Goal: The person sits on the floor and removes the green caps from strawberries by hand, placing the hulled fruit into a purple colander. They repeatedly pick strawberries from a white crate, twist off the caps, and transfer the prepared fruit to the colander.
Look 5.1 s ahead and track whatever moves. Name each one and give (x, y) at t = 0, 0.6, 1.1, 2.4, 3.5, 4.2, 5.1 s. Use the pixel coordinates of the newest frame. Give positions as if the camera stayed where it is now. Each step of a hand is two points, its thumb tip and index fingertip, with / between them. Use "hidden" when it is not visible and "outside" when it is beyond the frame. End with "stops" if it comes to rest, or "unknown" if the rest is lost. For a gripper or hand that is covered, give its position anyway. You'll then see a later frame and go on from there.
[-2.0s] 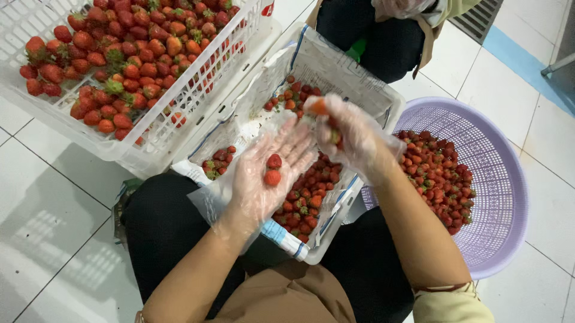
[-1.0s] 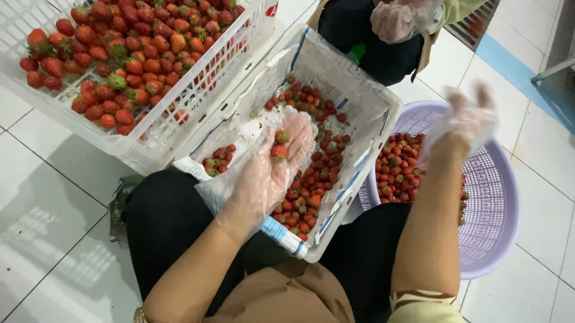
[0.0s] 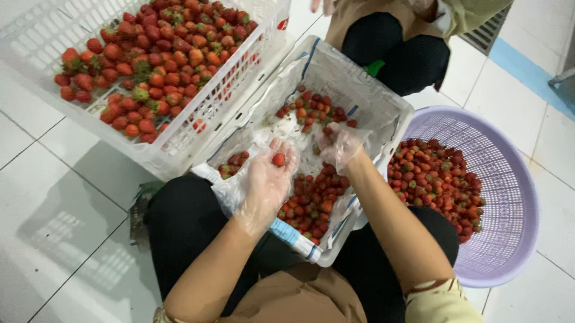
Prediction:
red strawberry: (279, 160) (294, 140) (329, 124) hidden hidden hidden hidden
handful of red and orange strawberries: hidden hidden hidden hidden (302, 148) (286, 160) (288, 156)
left hand: (272, 143)/(277, 139) (281, 147)/(296, 130) (267, 140)/(285, 124) (250, 133)/(265, 117) (258, 145)/(275, 138) (268, 146)/(281, 137) (275, 146)/(296, 128)
right hand: (312, 129)/(311, 127) (277, 146)/(275, 134) (335, 107)/(315, 116) (288, 206)/(283, 197) (302, 144)/(293, 133) (339, 122)/(331, 121) (300, 170)/(296, 153)

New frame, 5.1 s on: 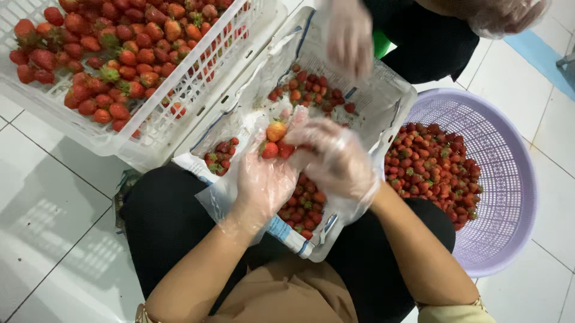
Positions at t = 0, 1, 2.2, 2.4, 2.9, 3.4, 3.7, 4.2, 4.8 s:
handful of red and orange strawberries: (277, 142) (280, 145) (285, 163) (293, 148) hidden hidden hidden hidden hidden
left hand: (262, 130)/(286, 110) (269, 134)/(293, 114) (240, 130)/(278, 109) (248, 130)/(276, 111) (195, 118)/(218, 88) (190, 112)/(209, 82) (195, 114)/(214, 86) (203, 114)/(221, 89) (204, 114)/(220, 88)
right hand: (289, 159)/(285, 140) (339, 122)/(345, 133) (270, 184)/(288, 165) (283, 164)/(294, 142) (471, 159)/(501, 143) (332, 155)/(320, 144) (322, 151)/(342, 151) (314, 166)/(321, 151) (310, 188)/(316, 175)

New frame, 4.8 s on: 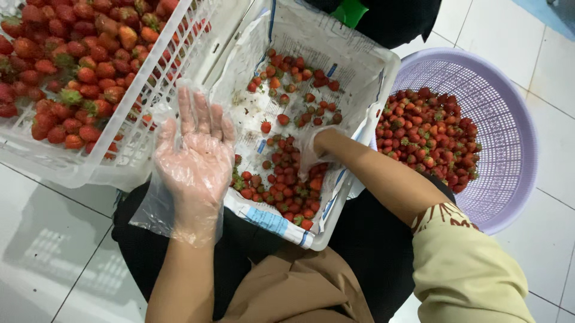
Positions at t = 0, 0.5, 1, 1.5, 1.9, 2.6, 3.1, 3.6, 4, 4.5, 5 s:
handful of red strawberries: hidden hidden hidden (248, 139) (247, 145) (246, 148) (240, 147) (243, 148) (241, 148) (241, 152) (246, 151)
red strawberry: hidden hidden hidden hidden hidden hidden (284, 131) (301, 135) (311, 130) (322, 124) (340, 131)
orange-red strawberry with green cap: hidden hidden hidden hidden (255, 129) (264, 128) (260, 127) (266, 128) (272, 117) (298, 136) (324, 109)
left hand: (169, 119)/(182, 88) (172, 117)/(187, 90) (191, 122)/(209, 99) (237, 132)/(253, 113) (221, 129)/(234, 109) (219, 133)/(237, 109) (211, 131)/(233, 109) (216, 134)/(240, 112) (214, 138)/(238, 117) (216, 134)/(238, 114) (221, 136)/(245, 116)
right hand: (300, 177)/(306, 162) (295, 180)/(297, 169) (279, 159)/(280, 152) (235, 158)/(242, 142) (256, 125)/(242, 117) (272, 155)/(271, 144) (291, 119)/(266, 111) (293, 118)/(285, 134) (279, 128)/(280, 112) (307, 147)/(307, 117) (331, 95)/(317, 101)

